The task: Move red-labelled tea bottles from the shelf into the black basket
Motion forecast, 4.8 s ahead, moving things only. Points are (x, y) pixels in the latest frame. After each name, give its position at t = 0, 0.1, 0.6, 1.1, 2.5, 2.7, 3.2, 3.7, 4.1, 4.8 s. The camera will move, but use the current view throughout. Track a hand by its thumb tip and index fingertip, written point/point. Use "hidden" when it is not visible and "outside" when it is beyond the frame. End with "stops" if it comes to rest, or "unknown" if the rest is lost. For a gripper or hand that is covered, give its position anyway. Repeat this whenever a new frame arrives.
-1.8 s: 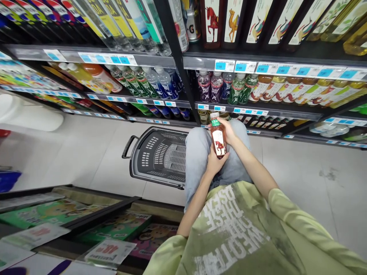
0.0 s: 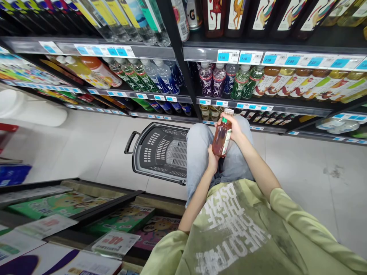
red tea bottle with horse label: (222, 135) (223, 135) (223, 134) (224, 138) (225, 141) (225, 145) (212, 156) (156, 162) (171, 162) (191, 171)
left hand: (209, 142)/(223, 143) (210, 141)/(221, 139) (223, 146)/(222, 142) (215, 142)/(226, 141) (229, 153)/(219, 139) (217, 145)/(210, 131) (216, 145)/(208, 146) (160, 145)/(155, 148) (176, 159)/(173, 156) (195, 164)/(193, 164)
right hand: (221, 113)/(223, 117) (221, 114)/(223, 118) (221, 113)/(221, 117) (222, 117)/(221, 120) (222, 119)/(218, 117) (223, 127)/(213, 126) (209, 139)/(205, 144) (204, 141)/(199, 142) (202, 142)/(200, 141) (202, 142)/(202, 141)

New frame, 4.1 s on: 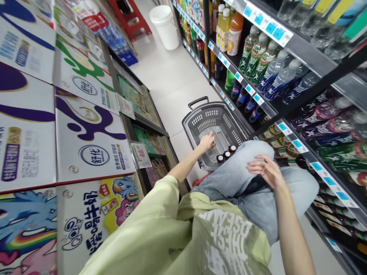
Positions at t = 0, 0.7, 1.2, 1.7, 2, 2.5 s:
red tea bottle with horse label: (210, 142) (212, 161) hidden hidden hidden hidden
left hand: (215, 144)/(215, 140) (220, 161)/(218, 159) (220, 157)/(219, 152) (241, 165)/(240, 148) (254, 159)/(263, 141) (267, 151)/(267, 147)
right hand: (264, 164)/(257, 158) (259, 162)/(256, 159) (257, 159)/(252, 157) (258, 157)/(250, 152) (266, 154)/(260, 153) (270, 156)/(264, 153)

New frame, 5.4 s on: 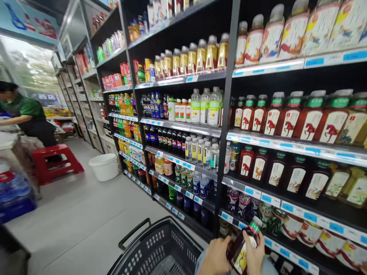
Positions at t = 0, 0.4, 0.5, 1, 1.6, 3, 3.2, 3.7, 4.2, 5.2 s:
right hand: (244, 234)/(256, 229) (248, 230)/(244, 227) (247, 231)/(244, 227) (249, 232)/(248, 226) (250, 233)/(248, 226) (251, 233)/(247, 232) (254, 232)/(246, 230) (253, 232)/(246, 230) (253, 233)/(249, 234) (258, 234)/(250, 229)

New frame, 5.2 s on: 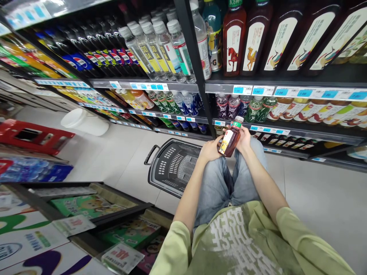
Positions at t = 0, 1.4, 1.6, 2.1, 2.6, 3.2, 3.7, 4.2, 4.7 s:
dark tea bottle with yellow picture label: (231, 138) (231, 138) (230, 138) (231, 139) (228, 142) (222, 157) (216, 146) (194, 143) (187, 167)
left hand: (224, 153)/(224, 135) (225, 154)/(224, 136) (224, 153)/(224, 136) (224, 153)/(225, 136) (223, 157)/(222, 138) (216, 142)/(212, 141) (210, 134)/(204, 139) (186, 138)/(183, 142) (186, 166)/(183, 165)
right hand: (240, 125)/(233, 123) (241, 125)/(236, 126) (239, 124)/(235, 127) (237, 125)/(238, 127) (234, 126)/(233, 127) (215, 149)/(215, 142) (222, 135)/(217, 134) (210, 154)/(206, 145) (210, 153)/(208, 146)

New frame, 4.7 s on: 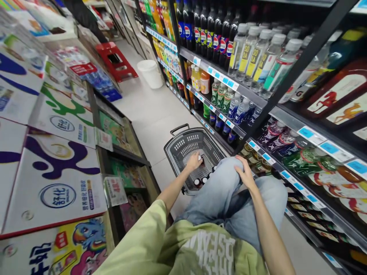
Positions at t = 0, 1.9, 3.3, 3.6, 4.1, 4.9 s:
dark tea bottle with yellow picture label: (200, 160) hidden hidden hidden hidden (196, 174)
red tea bottle with horse label: hidden hidden hidden outside hidden (254, 166)
left hand: (201, 159)/(199, 157) (214, 149)/(214, 147) unknown
right hand: (235, 166)/(235, 158) (235, 163)/(234, 155) outside outside outside (247, 182)/(253, 166)

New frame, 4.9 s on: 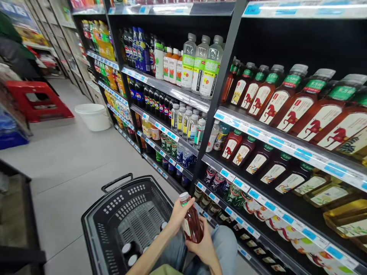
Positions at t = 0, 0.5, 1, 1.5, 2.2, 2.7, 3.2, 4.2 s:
red tea bottle with horse label: (191, 220) (192, 229) (191, 228) (191, 234) (187, 237) stops
left hand: (195, 197)/(192, 198) (191, 205)/(193, 204) (186, 205)/(186, 203) (185, 206)/(182, 207) (183, 209)/(182, 206) stops
right hand: (184, 243)/(193, 219) (195, 234)/(196, 227) (195, 235)/(198, 230) (202, 229)/(195, 233) (195, 237)/(191, 237) (189, 250)/(200, 233) (198, 234)/(192, 234) (199, 232)/(189, 247)

